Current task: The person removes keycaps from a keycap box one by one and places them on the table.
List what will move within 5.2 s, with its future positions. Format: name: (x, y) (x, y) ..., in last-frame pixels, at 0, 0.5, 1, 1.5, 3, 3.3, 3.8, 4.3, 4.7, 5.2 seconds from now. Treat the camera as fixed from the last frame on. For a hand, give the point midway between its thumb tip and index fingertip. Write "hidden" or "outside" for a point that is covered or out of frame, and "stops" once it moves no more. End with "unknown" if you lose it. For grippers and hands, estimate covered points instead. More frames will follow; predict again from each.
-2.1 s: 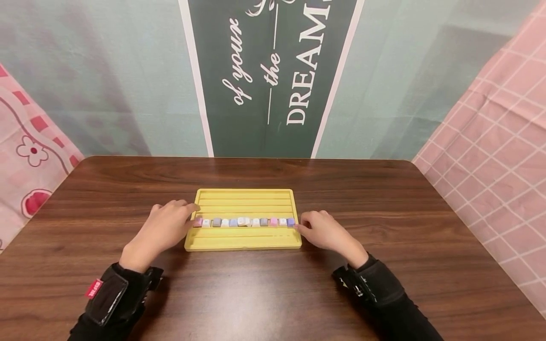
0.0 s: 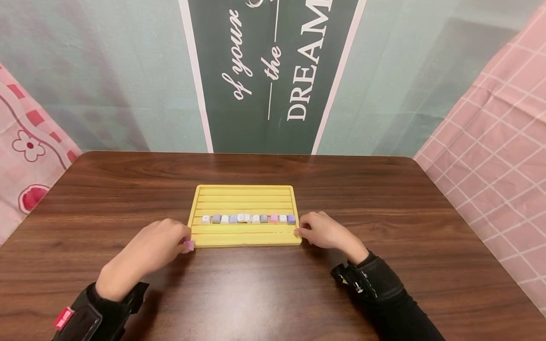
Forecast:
left hand: (191, 251) (187, 258) (191, 255) (192, 251) (197, 241) (199, 233) (207, 220) stops

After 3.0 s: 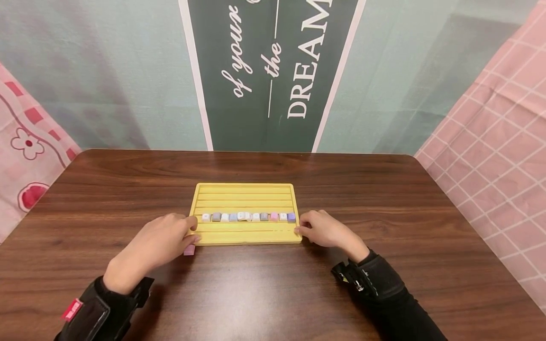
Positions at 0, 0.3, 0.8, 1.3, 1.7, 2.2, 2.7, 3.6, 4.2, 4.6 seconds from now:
white keycap: (206, 218) (206, 218) (206, 218) (207, 216) (207, 217) (206, 217) (206, 220) (203, 243) (201, 251) (201, 252)
left hand: (197, 240) (199, 232) (207, 218) (210, 217) (208, 220) (207, 220) (206, 223) (200, 248) (199, 257) (197, 257)

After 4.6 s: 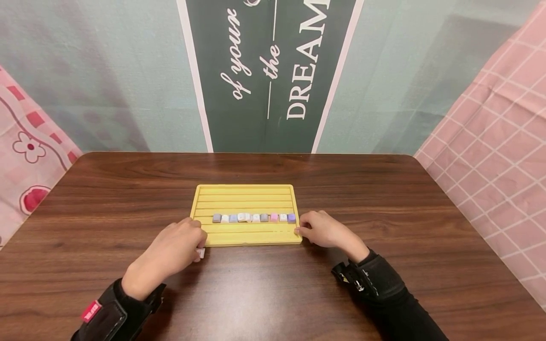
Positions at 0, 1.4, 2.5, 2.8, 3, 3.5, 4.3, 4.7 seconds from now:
left hand: (198, 258) (200, 255) (209, 241) (213, 232) (214, 227) (220, 219) stops

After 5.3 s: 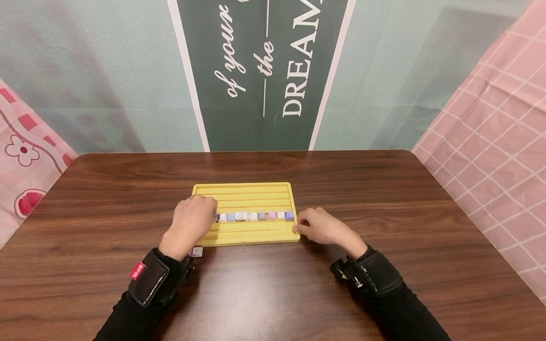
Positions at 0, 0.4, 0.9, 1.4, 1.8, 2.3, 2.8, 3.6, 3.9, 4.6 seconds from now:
gray keycap: (216, 218) (215, 219) (213, 221) (209, 234) (209, 245) (210, 251) stops
left hand: (215, 219) (215, 220) (214, 225) (210, 239) (206, 251) (204, 255) (204, 252) (204, 251) (205, 253) (207, 243)

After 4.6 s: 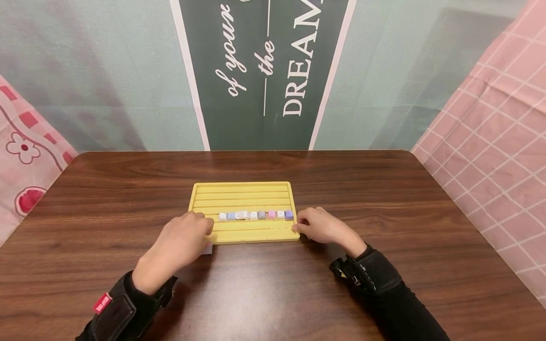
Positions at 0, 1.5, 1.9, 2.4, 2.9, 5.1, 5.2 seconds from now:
white keycap: (223, 217) (223, 217) (225, 217) (225, 216) (224, 217) (219, 246) (219, 247)
left hand: (207, 241) (223, 217) (224, 216) (222, 216) (222, 215) (216, 250) (216, 252)

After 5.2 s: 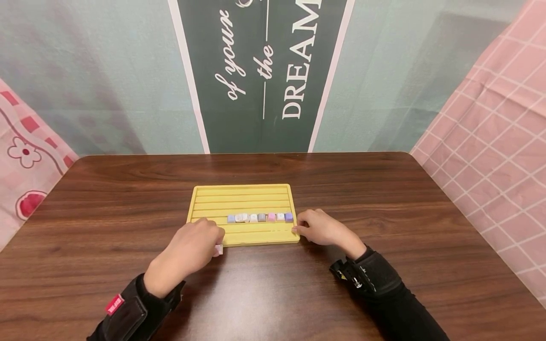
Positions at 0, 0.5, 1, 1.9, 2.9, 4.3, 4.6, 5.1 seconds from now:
left hand: (217, 254) (215, 255) (216, 254) (219, 252) (218, 250) (230, 234) (233, 226) (230, 219)

